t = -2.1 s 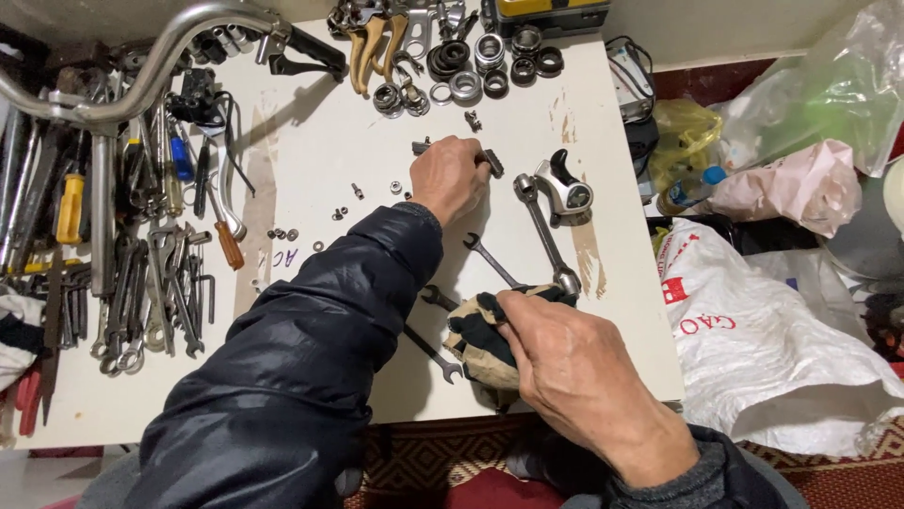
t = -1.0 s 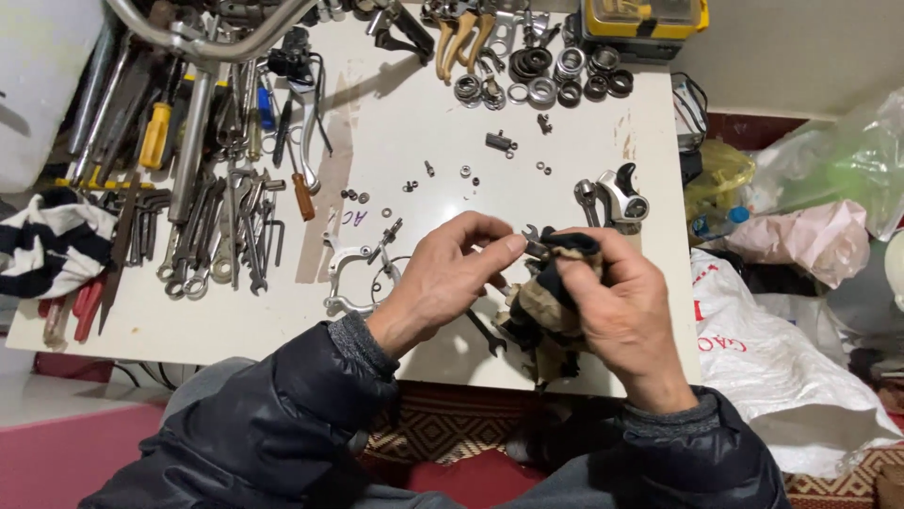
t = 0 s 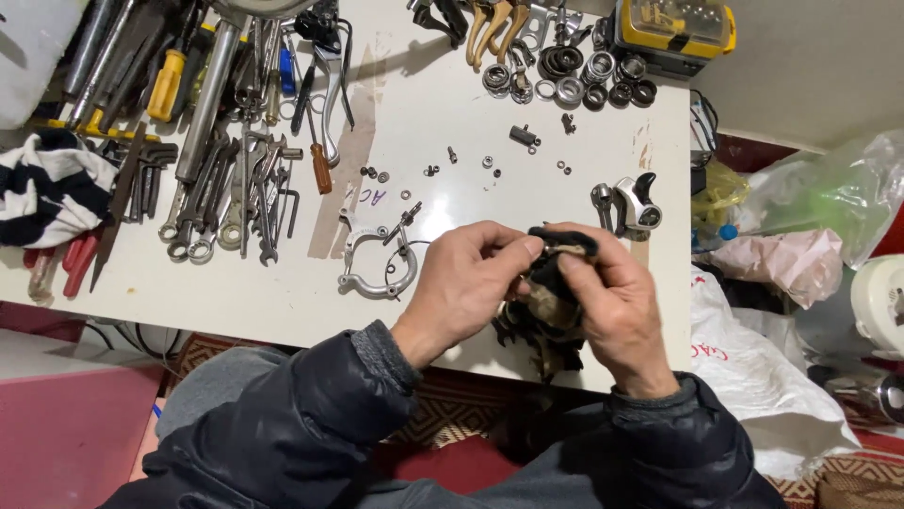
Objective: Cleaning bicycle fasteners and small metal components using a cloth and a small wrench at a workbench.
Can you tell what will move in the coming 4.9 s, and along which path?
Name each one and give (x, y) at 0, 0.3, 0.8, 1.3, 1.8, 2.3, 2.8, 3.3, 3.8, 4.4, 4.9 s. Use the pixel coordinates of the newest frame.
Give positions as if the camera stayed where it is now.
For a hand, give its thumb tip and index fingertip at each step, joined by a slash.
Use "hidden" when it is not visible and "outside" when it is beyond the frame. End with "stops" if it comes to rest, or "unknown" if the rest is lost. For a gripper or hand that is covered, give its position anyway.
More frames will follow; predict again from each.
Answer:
left hand: (533, 241)/(531, 248) (538, 263)/(534, 264) (524, 251)/(522, 258) (521, 239)/(520, 245) (534, 246)/(535, 250) (540, 241)/(539, 249) (539, 254)/(547, 252) (541, 249)/(550, 250) (545, 250)/(556, 256) (546, 254)/(559, 247) (544, 263)/(558, 257)
right hand: (563, 245)/(550, 225) (561, 245)/(555, 256) (545, 262)/(542, 250) (546, 254)/(543, 241) (555, 257)/(559, 247) (555, 245)/(560, 238) (560, 238)/(558, 231) (547, 248)/(553, 215) (592, 227)/(581, 212) (608, 223)/(595, 236) (582, 241)/(566, 248)

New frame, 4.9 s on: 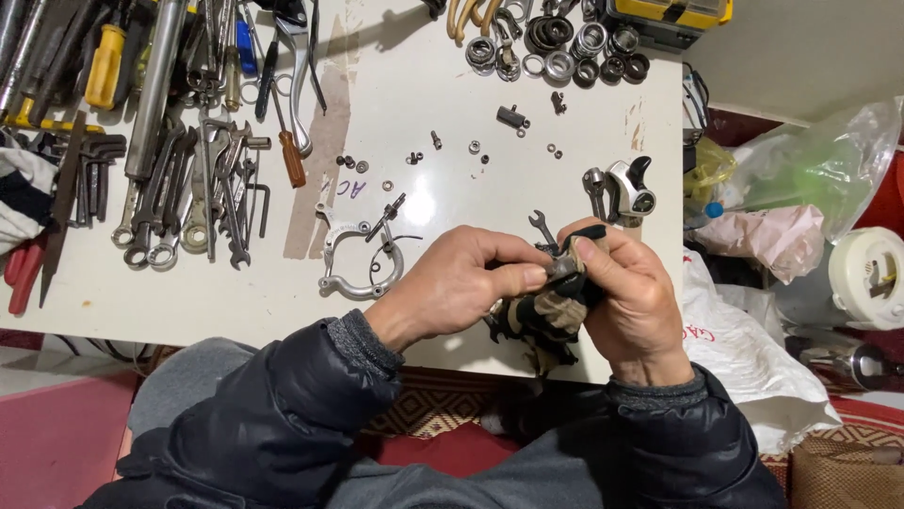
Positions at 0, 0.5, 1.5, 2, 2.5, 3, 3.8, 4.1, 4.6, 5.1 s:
black and tan striped cloth: (548, 305) (551, 294) (553, 300) (560, 290) (544, 299) (543, 294) (535, 295) (547, 303) (524, 297) (540, 307)
metal brake pad holder: (559, 267) (546, 244) (555, 253) (556, 253) (538, 241) (530, 233) (528, 236) (548, 241) (522, 223) (541, 243)
left hand: (543, 268)/(557, 260) (533, 240)/(555, 220) (548, 252)/(556, 234) (552, 258)/(559, 231) (534, 240)/(531, 218) (518, 223)/(515, 204) (526, 238)/(531, 225) (539, 245)/(544, 230) (518, 229)/(520, 220) (529, 245)/(537, 243)
right hand: (582, 242)/(564, 249) (584, 228)/(575, 209) (585, 229)/(594, 218) (602, 219)/(608, 217) (558, 249)/(559, 223) (585, 242)/(579, 218) (558, 243)/(544, 232) (574, 239)/(561, 234) (545, 263)/(546, 222) (566, 270)/(572, 263)

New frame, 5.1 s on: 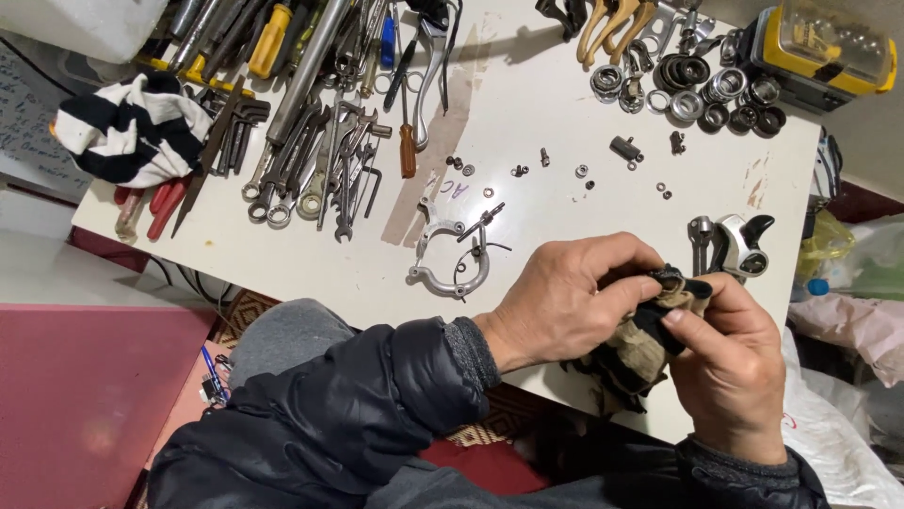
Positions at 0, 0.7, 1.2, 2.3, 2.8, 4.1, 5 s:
black and tan striped cloth: (636, 344) (637, 329) (644, 337) (651, 343) (656, 344) (627, 345) (626, 354)
metal brake pad holder: (664, 280) (659, 262) (671, 277) (675, 290) (680, 296) (657, 284) (662, 295)
left hand: (652, 280)/(657, 279) (646, 259)/(656, 238) (655, 277)/(679, 257) (664, 291)/(680, 258) (664, 302)/(682, 269) (647, 282)/(648, 275) (657, 294)/(663, 288)
right hand: (673, 312)/(681, 307) (697, 295)/(697, 260) (684, 299)/(682, 280) (688, 319)/(700, 300) (690, 319)/(701, 295) (686, 292)/(700, 273) (695, 288)/(717, 281)

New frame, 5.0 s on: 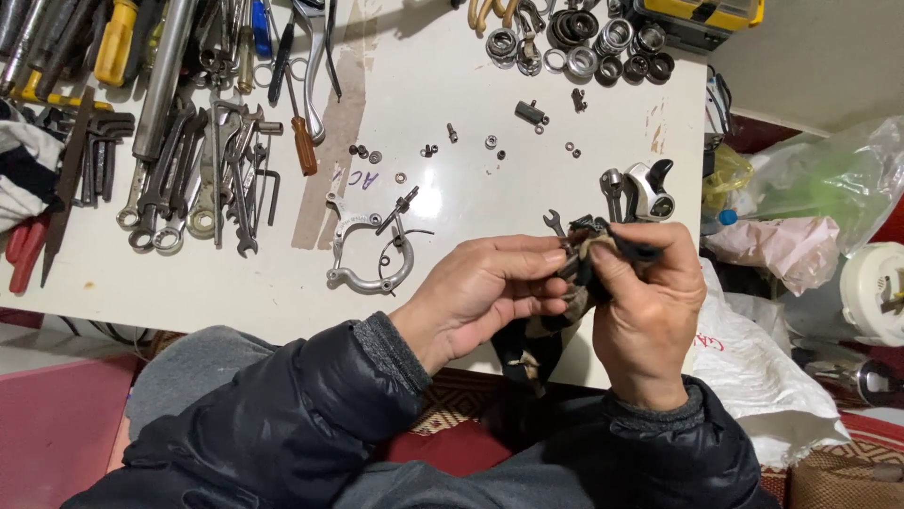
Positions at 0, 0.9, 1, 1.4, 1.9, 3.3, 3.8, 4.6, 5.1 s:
black and tan striped cloth: (545, 322) (532, 319) (532, 319) (535, 321) (528, 316) (567, 308) (566, 316) (565, 308) (549, 299)
metal brake pad holder: (571, 257) (551, 232) (549, 235) (564, 251) (555, 237) (574, 253) (574, 265) (571, 261) (528, 220)
left hand: (563, 258)/(573, 250) (544, 237)/(555, 210) (542, 238)/(553, 209) (556, 253)/(562, 221) (551, 243)/(554, 212) (564, 258)/(577, 237) (565, 268)/(583, 249) (561, 264)/(579, 244) (531, 226)/(539, 187)
right hand: (598, 246)/(617, 235) (593, 261)/(585, 214) (564, 260)/(569, 231) (588, 244)/(594, 234) (559, 256)/(564, 252) (610, 243)/(592, 234) (605, 246)/(581, 244) (601, 247)/(580, 249) (613, 237)/(594, 229)

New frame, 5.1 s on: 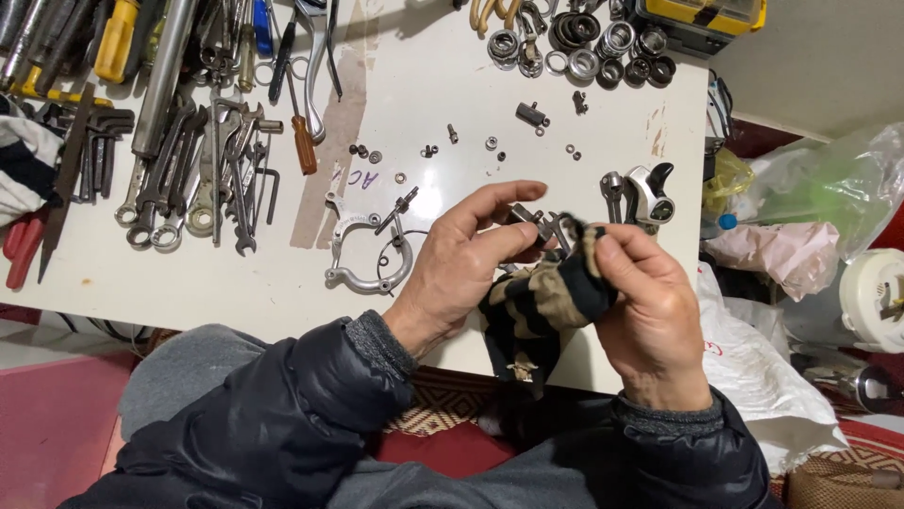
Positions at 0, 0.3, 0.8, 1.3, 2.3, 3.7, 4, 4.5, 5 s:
black and tan striped cloth: (545, 300) (547, 294) (543, 309) (550, 307) (529, 309) (543, 296) (526, 316) (550, 306) (631, 295)
metal brake pad holder: (525, 221) (535, 219) (557, 256) (552, 248) (541, 234) (531, 225) (544, 246) (554, 245) (501, 202)
left hand: (528, 227)/(536, 188) (540, 238)/(543, 199) (556, 263)/(568, 240) (554, 265)/(568, 247) (548, 249)/(558, 213) (529, 236)/(540, 215) (543, 254)/(544, 231) (547, 250)/(557, 213) (506, 210)/(500, 186)
right hand: (610, 239)/(591, 230) (636, 236)/(620, 215) (583, 249)/(579, 237) (590, 248)/(578, 249) (584, 259)/(586, 240) (618, 248)/(619, 235) (563, 260)/(562, 250) (591, 252)/(590, 248) (769, 238)/(767, 239)

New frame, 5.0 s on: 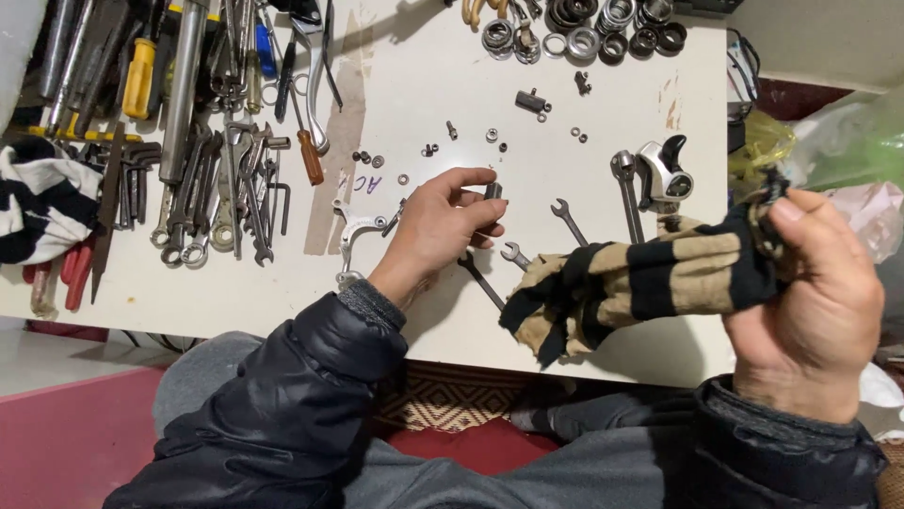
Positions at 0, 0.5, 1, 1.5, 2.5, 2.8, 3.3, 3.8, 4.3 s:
black and tan striped cloth: (638, 280) (694, 262) (685, 260) (687, 261) (677, 256) (674, 254) (653, 259) (590, 278) (574, 278)
metal brake pad holder: (492, 195) (512, 203) (537, 201) stops
metal brake pad holder: (530, 102) (530, 102) (530, 102) (530, 102) (526, 100) (527, 105) (570, 152) (562, 232) (552, 248)
left hand: (502, 203)/(498, 179) (511, 211)/(508, 191) (505, 197)/(519, 198) (530, 146)/(532, 147) (526, 104)/(515, 92) (524, 113)/(509, 96) (571, 162)/(569, 151) (563, 237)/(579, 207) (555, 258)/(569, 227)
right hand: (784, 207)/(782, 208) (856, 202)/(859, 211) (826, 199)/(828, 198) (832, 202)/(829, 199) (808, 199)/(802, 197) (803, 196)/(797, 194) (716, 220)/(722, 192) (598, 240)/(600, 213) (588, 248)/(591, 247)

